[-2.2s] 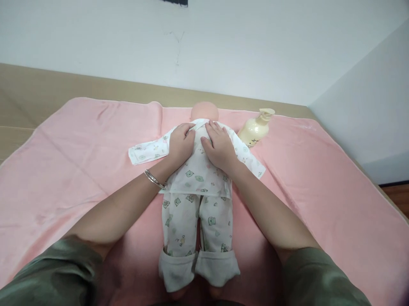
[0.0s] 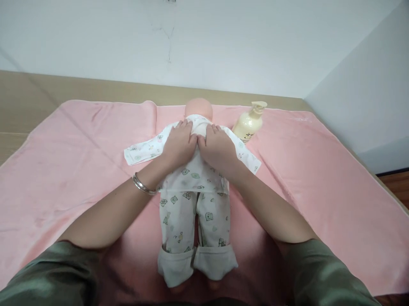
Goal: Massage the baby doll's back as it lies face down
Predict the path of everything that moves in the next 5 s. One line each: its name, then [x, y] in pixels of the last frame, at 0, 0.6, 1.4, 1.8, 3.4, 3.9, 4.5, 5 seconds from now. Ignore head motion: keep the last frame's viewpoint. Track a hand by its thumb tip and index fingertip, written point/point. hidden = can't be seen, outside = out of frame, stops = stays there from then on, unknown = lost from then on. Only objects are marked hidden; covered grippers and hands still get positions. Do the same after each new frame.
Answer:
left hand: [194, 133]/[194, 125] [194, 132]/[194, 128] [192, 131]/[194, 131] [190, 129]/[194, 128] [187, 128]/[194, 126] [196, 138]/[199, 126] [188, 130]/[189, 123] [188, 130]/[189, 124]
right hand: [200, 135]/[207, 127] [202, 131]/[206, 129] [200, 132]/[205, 121] [197, 137]/[202, 125] [190, 148]/[194, 131] [200, 128]/[202, 120] [201, 131]/[204, 120] [202, 133]/[202, 119]

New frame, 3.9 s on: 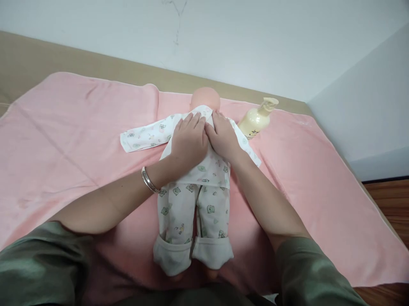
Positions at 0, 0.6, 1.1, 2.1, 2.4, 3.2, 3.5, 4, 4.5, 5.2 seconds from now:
left hand: [203, 130]/[205, 118] [194, 121]/[195, 114] [194, 121]/[195, 114] [200, 124]/[201, 114] [197, 119]/[200, 117] [196, 119]/[199, 121] [202, 125]/[204, 125] [198, 123]/[203, 122] [192, 118]/[197, 116] [193, 121]/[197, 117]
right hand: [207, 120]/[209, 112] [207, 123]/[210, 112] [208, 125]/[209, 111] [210, 123]/[208, 109] [205, 129]/[207, 118] [204, 128]/[198, 127] [207, 118]/[206, 115] [208, 125]/[205, 126] [198, 133]/[199, 122] [201, 133]/[204, 120]

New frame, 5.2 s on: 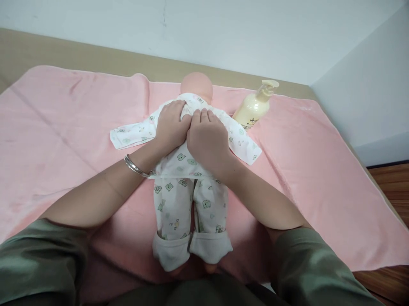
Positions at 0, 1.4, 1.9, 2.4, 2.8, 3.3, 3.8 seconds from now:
right hand: [194, 124]/[197, 110] [196, 117]/[191, 102] [199, 114]/[193, 101] [195, 111]/[191, 93] [189, 117]/[186, 105] [216, 127]/[204, 115] [266, 77]/[273, 35]

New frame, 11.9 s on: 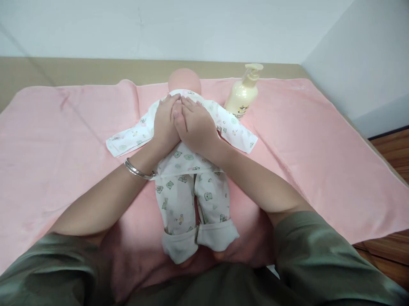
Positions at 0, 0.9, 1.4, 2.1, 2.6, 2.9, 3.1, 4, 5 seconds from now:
left hand: [186, 99]/[189, 106] [174, 108]/[178, 101] [171, 110]/[178, 102] [171, 106]/[171, 100] [168, 104]/[172, 101] [171, 105]/[173, 101] [174, 111]/[174, 102] [172, 109]/[180, 113] [179, 113]/[182, 121]
right hand: [176, 110]/[172, 100] [186, 122]/[184, 105] [184, 115]/[182, 97] [178, 135]/[174, 112] [181, 128]/[175, 108] [182, 117]/[174, 104] [184, 119]/[183, 102] [181, 125]/[184, 104] [184, 111]/[190, 94]

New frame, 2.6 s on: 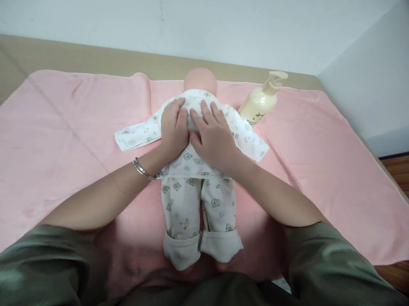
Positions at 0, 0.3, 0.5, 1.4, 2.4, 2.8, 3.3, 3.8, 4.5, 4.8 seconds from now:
left hand: [184, 103]/[187, 101] [187, 104]/[188, 101] [188, 111]/[189, 101] [186, 108]/[194, 113] [194, 114]/[195, 122] [190, 110]/[194, 112] [198, 112]/[196, 117] [194, 111]/[194, 116] [193, 109]/[196, 111] [194, 108]/[198, 108]
right hand: [193, 129]/[189, 108] [196, 117]/[189, 103] [198, 120]/[198, 102] [194, 126]/[199, 105] [198, 112]/[206, 95] [200, 120]/[207, 106] [201, 110]/[205, 96] [203, 110]/[203, 100] [199, 122]/[204, 104] [201, 110]/[202, 97]

